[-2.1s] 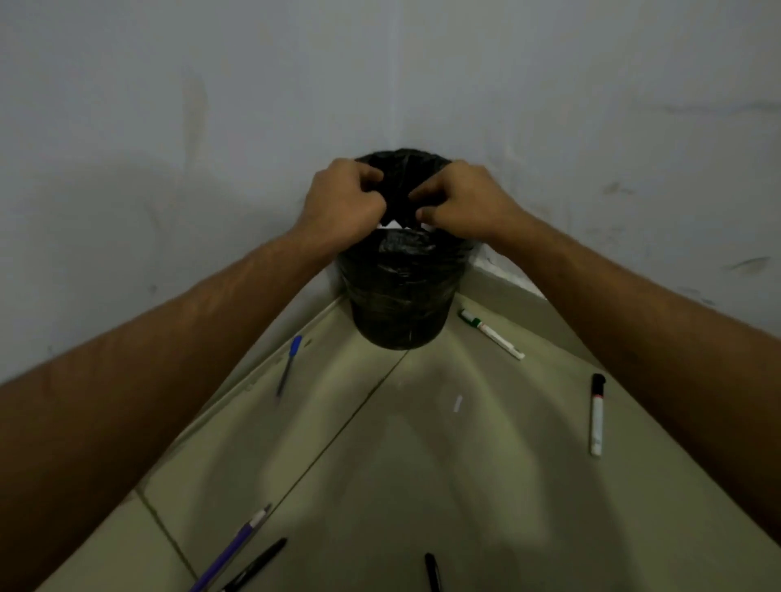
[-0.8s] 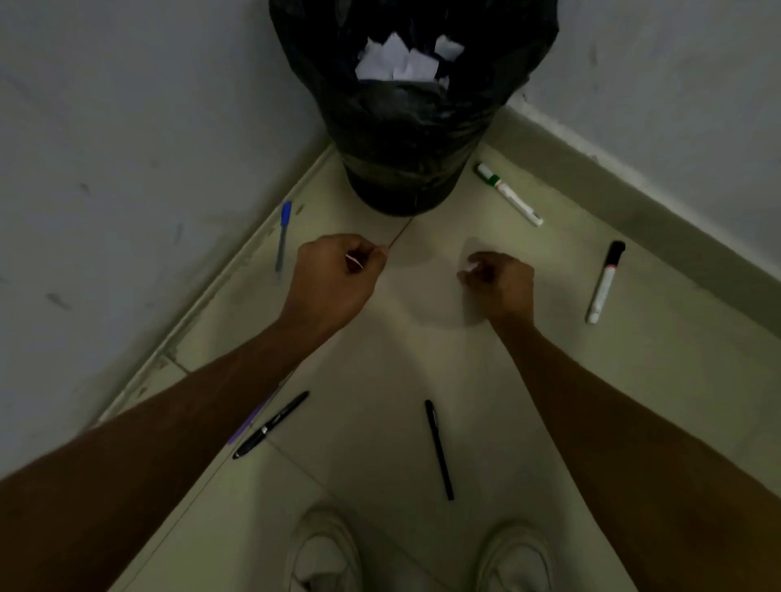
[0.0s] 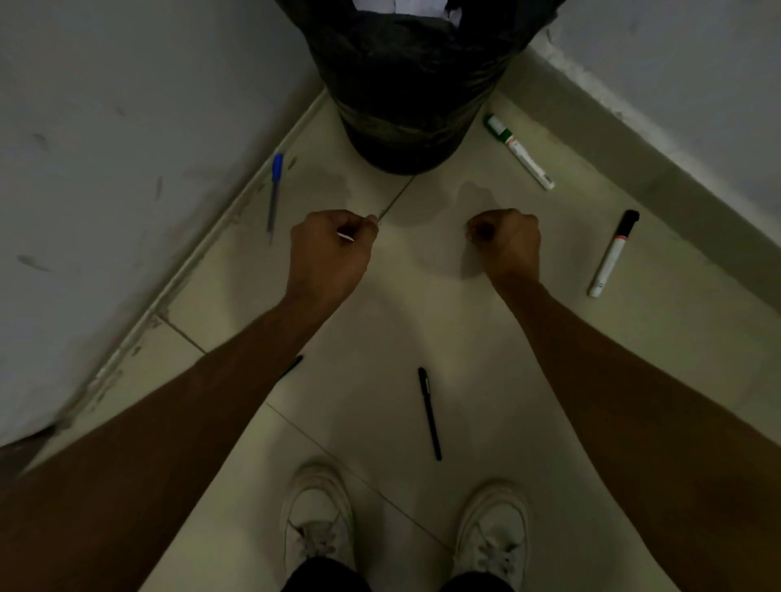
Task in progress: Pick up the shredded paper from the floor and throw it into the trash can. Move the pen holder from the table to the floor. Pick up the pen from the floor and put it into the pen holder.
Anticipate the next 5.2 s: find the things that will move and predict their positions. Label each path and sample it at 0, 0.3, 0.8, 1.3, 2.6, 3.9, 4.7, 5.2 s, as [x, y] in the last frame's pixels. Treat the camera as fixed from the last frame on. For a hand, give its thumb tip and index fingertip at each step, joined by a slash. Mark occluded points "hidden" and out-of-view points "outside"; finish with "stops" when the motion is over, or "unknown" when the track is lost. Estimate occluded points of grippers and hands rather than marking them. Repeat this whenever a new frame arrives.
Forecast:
tiny white paper strip: [486, 158] [503, 65] hidden hidden hidden hidden hidden hidden
cream octagonal pen holder: hidden hidden hidden hidden hidden [536, 354] [402, 262] [413, 264]
left hand: [375, 215]/[375, 235] [390, 110]/[401, 149] unknown
right hand: [481, 233]/[472, 224] [485, 112]/[496, 101] unknown

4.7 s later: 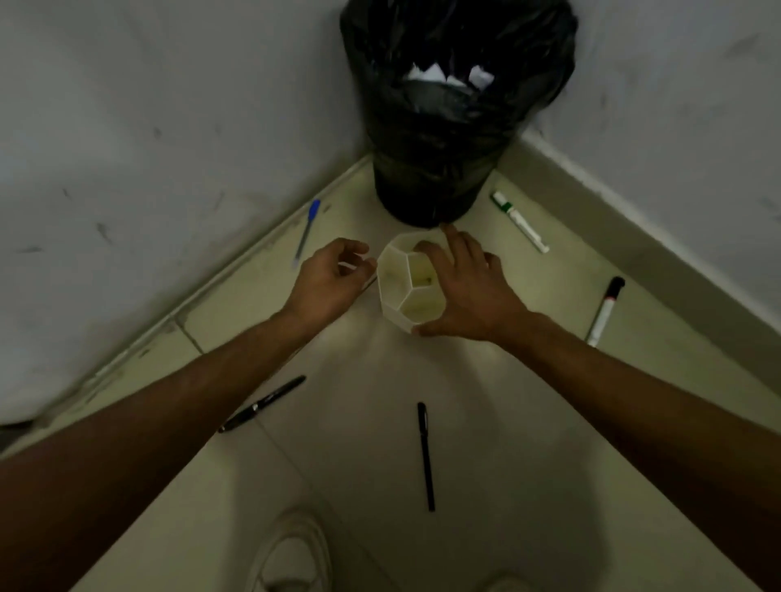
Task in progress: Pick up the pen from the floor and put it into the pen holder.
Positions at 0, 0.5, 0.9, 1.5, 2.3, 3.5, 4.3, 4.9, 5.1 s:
slim black pen: [426, 455] [426, 455] [430, 444] [427, 234] [410, 240] [395, 298] hidden hidden hidden
black pen with silver trim: [262, 404] [262, 404] [291, 400] [357, 261] [376, 293] [389, 297] stops
purple and white pen: [247, 389] [247, 389] [247, 389] [247, 389] hidden [276, 367] [326, 260] [398, 239] [426, 250]
white marker with black cap: [604, 311] [604, 311] [604, 311] [604, 311] [604, 311] [604, 311] [609, 330] [498, 254] [477, 243]
left hand: [373, 258]/[367, 250] [335, 352]/[326, 342] [304, 386]/[300, 383] [346, 255]/[370, 239] [385, 291]/[388, 281] [290, 368]/[273, 363] [345, 220]/[356, 236] [395, 204]/[411, 188] [427, 228]/[436, 213]
right hand: [414, 337]/[421, 244] [411, 420]/[432, 393] [418, 424]/[408, 390] [421, 209]/[424, 158] [421, 219]/[423, 201] [499, 325]/[496, 310] [603, 308]/[621, 295] [495, 173]/[505, 223] [491, 172]/[490, 217]

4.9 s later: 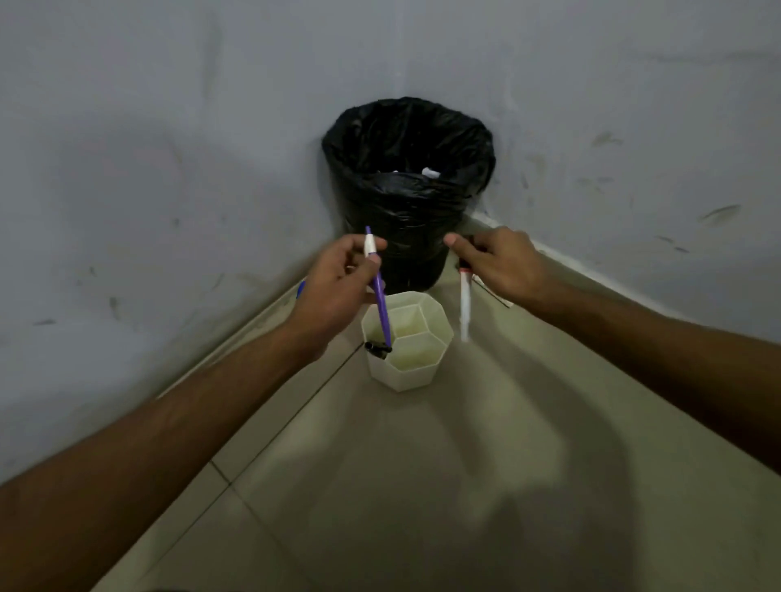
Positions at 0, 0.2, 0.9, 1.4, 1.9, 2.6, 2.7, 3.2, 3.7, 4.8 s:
purple and white pen: [378, 287] [402, 293] [416, 354] [406, 362] [394, 363] stops
white marker with black cap: [465, 297] [444, 289] [449, 316] [441, 352] [428, 354] stops
blue-capped ballpoint pen: [301, 288] [301, 288] [301, 288] [301, 288] [284, 299] [314, 285] [335, 267] [377, 240] [409, 270] [431, 313]
white marker with green cap: [493, 294] [493, 294] [493, 294] [493, 294] [493, 294] [493, 294] [493, 294] [475, 272] [504, 287] [470, 294]
left hand: [373, 257]/[385, 246] [402, 274]/[408, 262] [423, 346]/[426, 332] [414, 362]/[411, 343] [311, 323]/[303, 311] [324, 292]/[320, 295] [341, 278]/[344, 289] [385, 243]/[386, 260] [419, 260]/[427, 256] [432, 279]/[427, 269]
right hand: [449, 230]/[466, 270] [446, 227]/[452, 265] [445, 282]/[447, 291] [435, 357]/[433, 346] [424, 293]/[424, 288] [469, 290]/[468, 296] [478, 287]/[485, 302] [479, 286]/[482, 277] [488, 255]/[481, 294] [467, 295]/[463, 284]

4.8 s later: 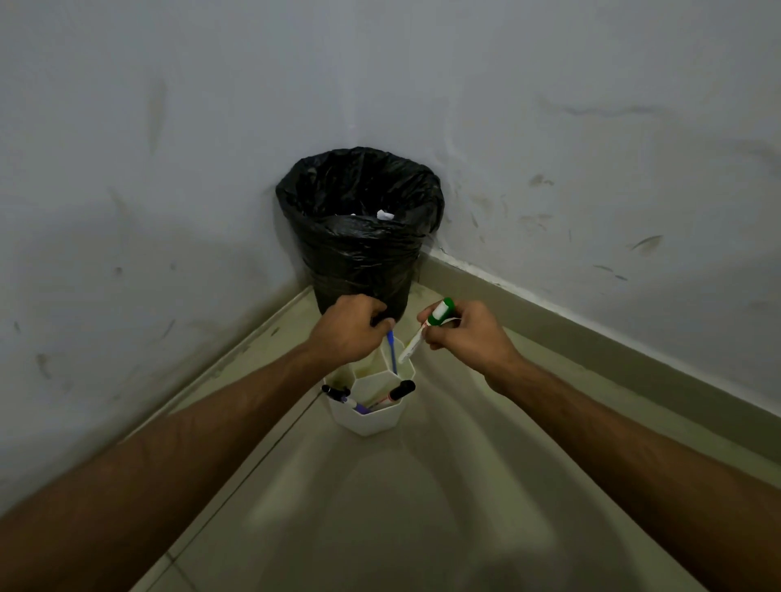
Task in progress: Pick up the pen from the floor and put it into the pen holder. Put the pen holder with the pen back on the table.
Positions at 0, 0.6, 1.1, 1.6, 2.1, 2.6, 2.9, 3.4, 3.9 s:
cream octagonal pen holder: [369, 388] [369, 388] [357, 373] [353, 370] [406, 281] hidden hidden hidden hidden
blue-capped ballpoint pen: [392, 350] [385, 335] stops
white marker with green cap: [426, 330] [386, 350] stops
left hand: [390, 316]/[386, 306] [304, 337]/[312, 329] [302, 340]/[310, 333] [294, 337]/[308, 328] [289, 269]/[304, 268] unknown
right hand: [424, 331]/[420, 319] [410, 361]/[399, 333] [375, 410]/[376, 315] [367, 409]/[367, 330] [394, 346]/[436, 233] unknown

